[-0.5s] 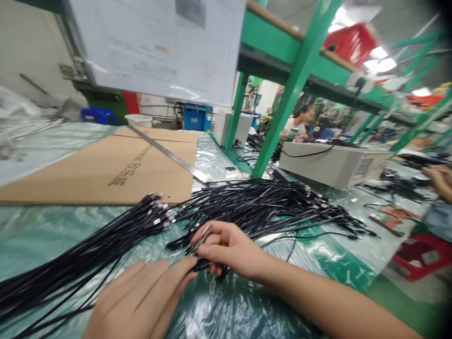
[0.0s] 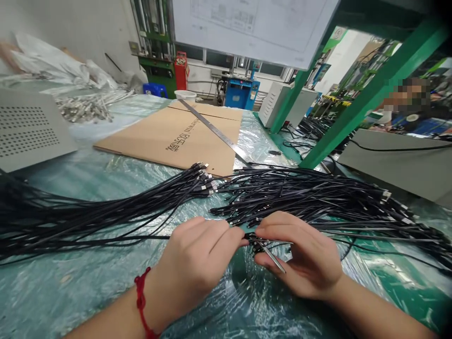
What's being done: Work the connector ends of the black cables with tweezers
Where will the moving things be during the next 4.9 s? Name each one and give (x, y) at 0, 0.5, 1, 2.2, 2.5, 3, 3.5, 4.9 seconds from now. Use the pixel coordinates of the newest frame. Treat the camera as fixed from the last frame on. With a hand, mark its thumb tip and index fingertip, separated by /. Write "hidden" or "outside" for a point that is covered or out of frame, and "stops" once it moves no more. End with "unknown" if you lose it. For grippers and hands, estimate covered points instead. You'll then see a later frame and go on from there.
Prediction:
small metal tweezers: (272, 255) (269, 256) (269, 251) (377, 152) (437, 172) (393, 151) (269, 200) (265, 246)
black cable with connectors: (106, 239) (102, 242) (101, 242) (224, 174) (287, 164) hidden hidden hidden
black cable with connectors: hidden hidden hidden hidden (58, 228) (83, 250) (100, 246) (104, 245)
left hand: (240, 238)/(244, 236) (236, 239)/(238, 245) (237, 240)/(237, 249) (194, 193)/(196, 189) (187, 191)/(191, 192) (231, 222)/(237, 218) (238, 232)/(245, 231) (235, 240)/(239, 249)
right hand: (257, 259)/(258, 238) (255, 258)/(253, 239) (255, 251)/(252, 241) (351, 149)/(360, 154) (411, 153)/(436, 168) (361, 151)/(382, 148) (262, 212)/(259, 199) (259, 246)/(250, 238)

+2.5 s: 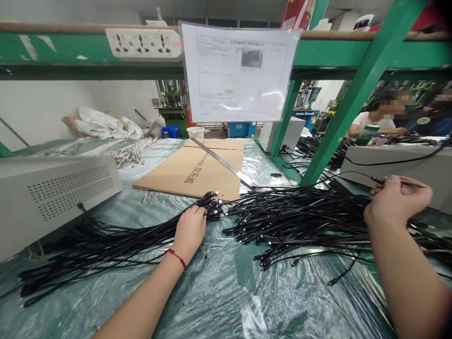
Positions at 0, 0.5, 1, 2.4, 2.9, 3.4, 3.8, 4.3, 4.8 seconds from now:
small metal tweezers: (408, 184) (355, 172) (264, 218) (261, 253) (258, 226) (266, 260) (267, 259) (267, 259) (268, 255)
black cable with connectors: (124, 247) (147, 256) (156, 253) stops
left hand: (204, 216)/(207, 216) (238, 237)/(243, 234) (243, 244)/(248, 243) (241, 250)/(244, 257) (245, 251)/(251, 244) (240, 249)/(246, 249) (238, 248)/(245, 254) (239, 250)/(244, 257) (241, 250)/(247, 251)
right hand: (383, 169)/(405, 180) (333, 173)/(348, 170) (260, 228)/(257, 218) (259, 254)/(250, 246) (253, 235)/(251, 228) (263, 259)/(254, 246) (261, 258)/(254, 246) stops

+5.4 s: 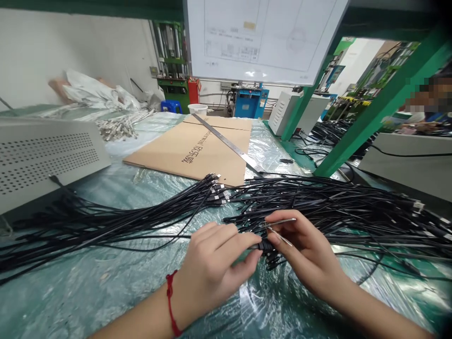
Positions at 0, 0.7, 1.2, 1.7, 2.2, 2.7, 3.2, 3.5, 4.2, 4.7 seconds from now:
small metal tweezers: (280, 228) (393, 158) outside (290, 247) (291, 262) (285, 262) (280, 223) (288, 243) (281, 268) (287, 261)
black cable with connectors: (127, 250) (256, 180) hidden hidden hidden hidden hidden hidden hidden hidden
black cable with connectors: hidden hidden (97, 236) (133, 243) (144, 243) (145, 244) (141, 243) stops
left hand: (254, 247)/(260, 243) (214, 202)/(212, 197) (227, 212)/(234, 206) (255, 247)/(262, 244) (256, 253)/(265, 255) (256, 253)/(260, 261) (254, 252)/(267, 240) (249, 250)/(260, 246) (243, 248)/(258, 248) (246, 250)/(261, 247)
right hand: (270, 235)/(267, 221) (373, 157)/(374, 157) (445, 151)/(428, 155) (281, 254)/(277, 240) (282, 265)/(272, 251) (274, 261)/(263, 251) (270, 230)/(267, 220) (275, 245)/(274, 230) (270, 262)/(263, 249) (273, 259)/(269, 249)

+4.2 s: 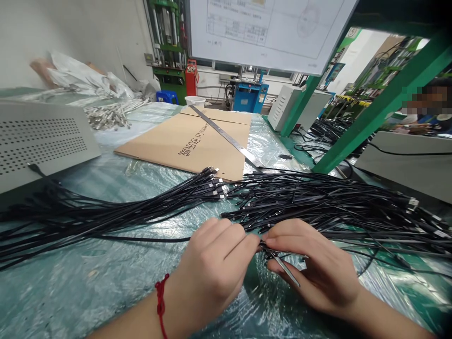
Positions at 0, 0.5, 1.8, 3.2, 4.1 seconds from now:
small metal tweezers: (284, 266) (291, 258) (443, 182) (281, 265) (282, 227)
black cable with connectors: (127, 239) (130, 238) (299, 167) hidden hidden
black cable with connectors: hidden hidden (82, 225) (128, 221) (127, 221)
left hand: (243, 244)/(259, 245) (247, 246)/(262, 244) (202, 197)/(203, 197) (255, 247)/(259, 251) (252, 245)/(262, 238)
right hand: (272, 258)/(265, 245) (275, 256)/(272, 246) (428, 159)/(419, 183) (274, 259)/(267, 248) (271, 234)/(271, 221)

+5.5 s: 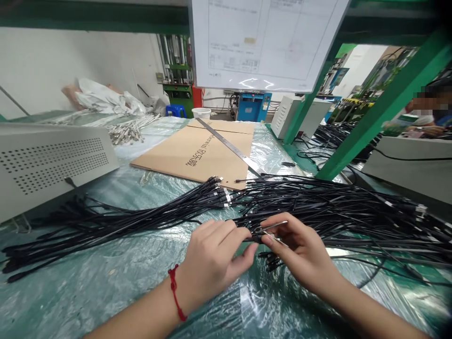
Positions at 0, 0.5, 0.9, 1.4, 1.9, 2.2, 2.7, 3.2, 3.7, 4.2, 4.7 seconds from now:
small metal tweezers: (273, 227) (425, 211) outside (289, 240) (287, 254) (287, 266) (284, 265) (284, 233) (284, 264) (286, 266) (282, 264)
black cable with connectors: (145, 223) (284, 177) hidden hidden hidden hidden hidden hidden hidden hidden hidden
black cable with connectors: hidden (113, 228) (135, 221) (136, 235) (140, 234) (143, 234) (143, 233) (144, 231) (142, 233) stops
left hand: (250, 241)/(248, 238) (201, 197)/(206, 195) (211, 202)/(214, 199) (252, 244)/(260, 237) (254, 246)/(259, 245) (254, 249)/(259, 251) (254, 251)/(259, 251) (256, 251)/(264, 243) (255, 255)/(259, 255) (254, 251)/(261, 246) (254, 251)/(261, 248)
right hand: (264, 236)/(264, 227) (448, 151)/(427, 172) outside (276, 244)/(276, 233) (274, 253)/(273, 239) (272, 260)/(269, 247) (270, 261)/(265, 250) (270, 238)/(271, 229) (272, 258)/(271, 246) (270, 257)/(268, 247) (271, 258)/(266, 250)

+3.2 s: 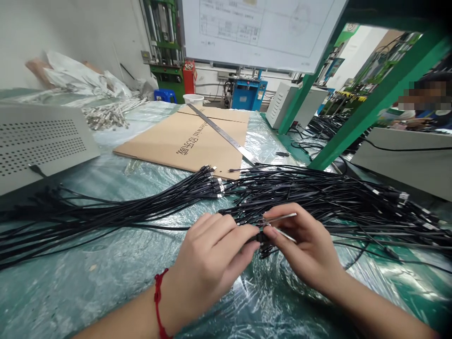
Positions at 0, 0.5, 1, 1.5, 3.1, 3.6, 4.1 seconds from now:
small metal tweezers: (279, 222) (279, 254) (281, 256) (277, 254) hidden (276, 214) (267, 251)
black cable with connectors: hidden hidden hidden hidden (79, 223) (91, 232) (105, 230)
left hand: (251, 242)/(258, 233) (249, 245)/(253, 246) (248, 242)/(255, 236) (248, 242)/(255, 238) (189, 186)/(192, 185) (235, 218)/(241, 214) (242, 230)/(250, 223)
right hand: (265, 228)/(266, 219) (267, 248)/(266, 236) (264, 247)/(264, 237) (265, 248)/(261, 240) unknown

